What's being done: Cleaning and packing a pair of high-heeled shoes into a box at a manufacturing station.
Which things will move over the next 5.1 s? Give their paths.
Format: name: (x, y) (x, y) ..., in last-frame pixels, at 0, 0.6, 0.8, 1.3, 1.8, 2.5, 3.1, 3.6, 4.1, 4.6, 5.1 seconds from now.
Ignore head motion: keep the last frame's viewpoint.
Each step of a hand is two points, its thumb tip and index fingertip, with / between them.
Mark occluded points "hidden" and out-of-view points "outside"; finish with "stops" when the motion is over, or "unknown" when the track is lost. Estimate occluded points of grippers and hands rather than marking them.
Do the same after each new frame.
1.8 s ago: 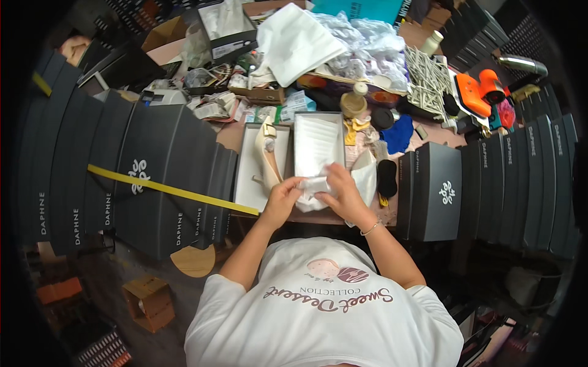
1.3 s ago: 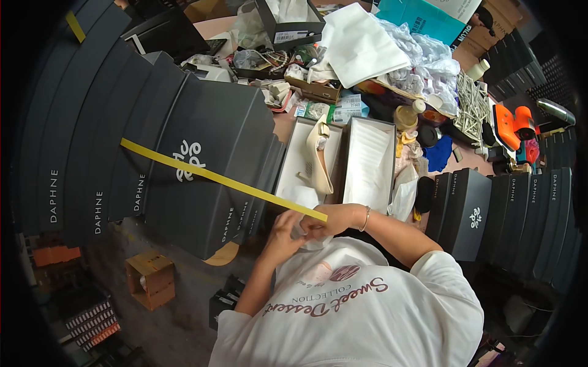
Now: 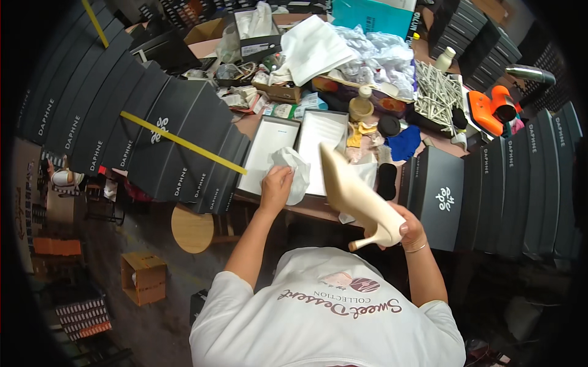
cream high-heeled shoe: (360, 200) (341, 199) (342, 196) hidden hidden hidden hidden hidden hidden hidden hidden
white shoe dust bag: (292, 172) (326, 165) (327, 157) (370, 168) (468, 209) (447, 207) stops
shoe wrapped in white dust bag: (365, 172) (365, 172) (365, 172) (365, 172) (365, 172) (365, 172) (365, 172) (365, 172) (365, 172) (365, 172) (345, 204)
white foam sheet: (318, 142) (318, 142) (318, 142) (318, 142) (318, 142) (299, 141) (282, 146) (296, 159) (297, 168) (337, 137) (338, 147)
left hand: (291, 173)/(289, 168) (304, 162)/(310, 154) (312, 156)/(318, 148) (352, 244)/(371, 244) (346, 192)/(352, 179) (293, 142)/(297, 139) (262, 160)/(270, 159) (295, 165)/(318, 172) (286, 169)/(295, 174) (263, 142)/(258, 149) (269, 144)/(267, 144)
right hand: (399, 228)/(367, 207) (368, 209)/(342, 198) (377, 214)/(349, 202) (372, 207)/(366, 186) (435, 212)/(443, 200) (349, 207)/(358, 184) (321, 155)/(322, 143) (324, 177)/(312, 159) (346, 179)/(339, 163) (398, 125)/(407, 118) (349, 195)/(351, 195)

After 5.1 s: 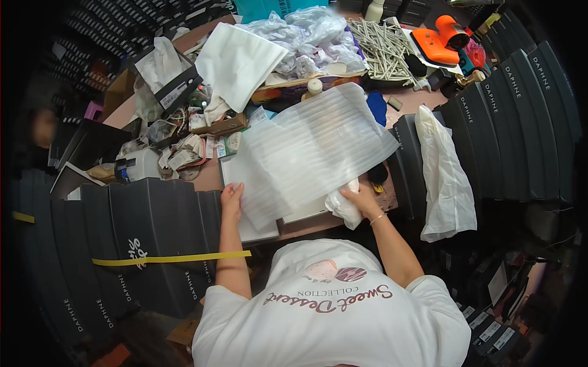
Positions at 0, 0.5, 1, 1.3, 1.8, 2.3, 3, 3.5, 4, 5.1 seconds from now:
white shoe dust bag: (444, 174) (444, 174) (444, 174) (444, 174) (444, 174) (448, 173) (297, 209) (293, 160) (300, 166) (271, 189)
shoe wrapped in white dust bag: (344, 204) (350, 168) (288, 175) (281, 173) hidden hidden hidden hidden hidden hidden
white foam sheet: (311, 154) (282, 168) (304, 168) (298, 168) (322, 163) (329, 168) (330, 154) (330, 154) (330, 154) (296, 168)
left hand: (240, 183)/(239, 184) (236, 187)/(232, 186) (246, 184)/(245, 181) (252, 176)/(253, 172) (306, 188)/(299, 170) (349, 181)/(351, 177) (262, 216)/(260, 186) (289, 158)/(283, 155) (315, 164)/(301, 162) (286, 225)/(275, 216)
right hand: (344, 194)/(344, 190) (350, 204)/(346, 181) (293, 194)/(294, 179) (289, 195)/(290, 179) (347, 170)/(350, 152) (458, 199)/(458, 180) (348, 224)/(335, 194) (294, 188)/(290, 165) (337, 227)/(338, 211) (296, 205)/(287, 179)

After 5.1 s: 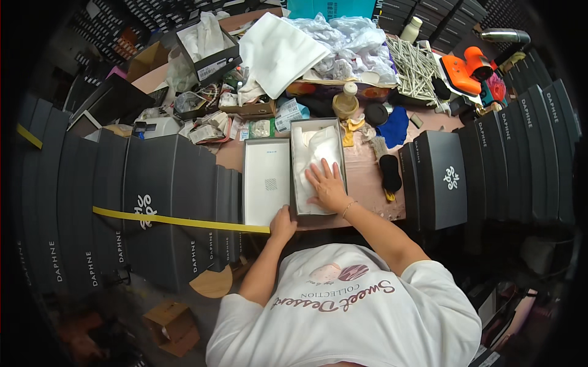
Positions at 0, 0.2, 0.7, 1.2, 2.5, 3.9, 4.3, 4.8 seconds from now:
grey shoebox base: (318, 170) (318, 170) (308, 176) (296, 176) (432, 173) stops
grey shoebox lid: (267, 182) (267, 170) (349, 181) (309, 176) (463, 170) stops
grey shoebox base: hidden hidden hidden hidden hidden (339, 182) (326, 162) (326, 162)
grey shoebox lid: hidden hidden hidden hidden hidden (327, 175) (292, 170) (263, 180)
left hand: (295, 217)/(286, 207) (278, 222)/(273, 214) (324, 215)/(322, 205) (282, 192)/(285, 194) (128, 231)/(123, 227) (304, 201)/(302, 197) (274, 179)/(264, 166) (298, 180)/(298, 175)
right hand: (310, 199)/(307, 172) (314, 209)/(314, 186) (365, 184)/(356, 186) (319, 184)/(329, 172) (272, 280)/(267, 272) (358, 185)/(347, 189) (312, 208)/(312, 200) (330, 200)/(333, 190)

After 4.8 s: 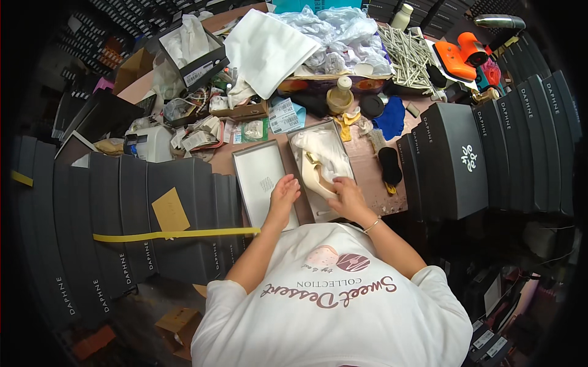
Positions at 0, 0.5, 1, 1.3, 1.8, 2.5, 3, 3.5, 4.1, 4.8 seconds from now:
cream high-heeled shoe with gold buckle: (315, 176) (298, 190) (303, 188) (305, 188) (269, 169) (254, 178) stops
cream high-heeled shoe with gold buckle: hidden hidden hidden hidden hidden hidden (358, 151) (300, 159) (307, 150) (378, 144)
white shoe dust bag: (329, 156) (329, 156) (329, 156) (329, 156) (321, 165) (335, 161) (355, 137) (294, 145) (313, 180) (317, 160)
crumpled white paper wad: hidden (311, 217) (299, 179) (297, 175) (270, 162) hidden hidden hidden hidden hidden
left hand: (296, 181)/(295, 175) (289, 181)/(299, 177) (290, 181)/(304, 176) (303, 188)/(306, 178) (279, 181)/(274, 173) (329, 205)/(328, 200) (306, 200)/(301, 185) (285, 178)/(304, 171) (279, 193)/(291, 186) (322, 199)/(317, 188)
right hand: (330, 198)/(333, 188) (322, 225)/(309, 203) (310, 188)/(302, 172) (306, 175)/(303, 162) (323, 164)/(323, 143) (349, 147)/(346, 136) (368, 134)/(362, 125) (322, 191)/(325, 183) (349, 181)/(347, 167) (397, 165)/(400, 149)

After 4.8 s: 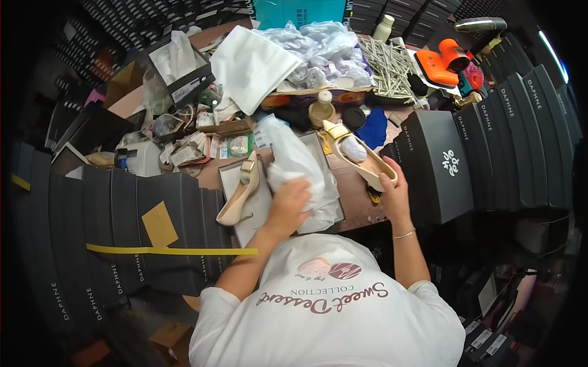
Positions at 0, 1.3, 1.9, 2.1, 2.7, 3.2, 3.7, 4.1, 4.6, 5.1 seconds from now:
cream high-heeled shoe with gold buckle: (240, 191) (240, 191) (240, 191) (240, 191) (240, 191) (240, 191) (240, 191) (240, 191) (255, 199) (264, 187)
cream high-heeled shoe with gold buckle: (360, 156) (286, 199) (296, 197) (297, 197) (296, 202) (287, 199) (299, 194) (298, 196) (297, 184) (305, 172)
white shoe dust bag: (300, 172) (316, 186) stops
crumpled white paper wad: hidden hidden hidden hidden hidden hidden hidden hidden (256, 188) (262, 172)
crumpled white paper wad: (353, 149) hidden hidden (304, 180) (304, 174) (304, 170) (290, 179) (291, 179) (295, 172) (301, 156)
white toe insert card: hidden (300, 188) (311, 196) (312, 200) (285, 186) (278, 188) hidden hidden hidden hidden
left hand: (305, 211)/(300, 200) (266, 191)/(286, 183) (275, 190)/(295, 185) (278, 191)/(290, 185) (277, 194)/(298, 190) (263, 194)/(289, 188) (296, 193)/(303, 188) (301, 201)/(309, 195) (257, 200)/(242, 191) (262, 201)/(244, 186)
right hand: (380, 176)/(383, 160) (310, 192)/(302, 179) (327, 196)/(321, 187) (319, 202)/(319, 196) (291, 195)/(287, 187) (304, 184)/(301, 167) (293, 182)/(298, 160) (297, 183)/(293, 152) (310, 195)/(314, 177) (320, 189)/(322, 165)

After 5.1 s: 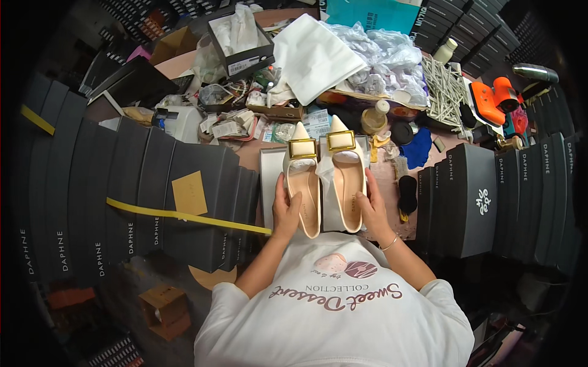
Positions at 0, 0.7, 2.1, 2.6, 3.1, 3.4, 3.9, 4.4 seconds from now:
cream high-heeled shoe with gold buckle: (303, 181) (309, 194) (309, 193) (298, 191) (286, 186) stops
cream high-heeled shoe with gold buckle: (346, 174) (330, 181) (330, 181) (330, 181) (330, 176) (329, 177) (332, 172) (335, 184)
crumpled white paper wad: (302, 165) (308, 177) (309, 178) (298, 175) (284, 181) stops
crumpled white paper wad: (345, 158) (331, 171) hidden hidden hidden (328, 140) (380, 77) (352, 134)
left hand: (297, 193)/(281, 175) (304, 204)/(303, 190) (305, 204)/(296, 192) (292, 203)/(289, 192) (337, 219)/(341, 203) (335, 217)/(340, 207) (340, 216)/(342, 199) (344, 142)/(343, 126)
right hand: (358, 194)/(364, 171) (339, 175)/(345, 171) (329, 171)/(329, 153) (316, 181)/(325, 153) (330, 168)/(330, 166) (340, 150)/(343, 147) (382, 85)/(382, 75) (363, 147)/(360, 124)

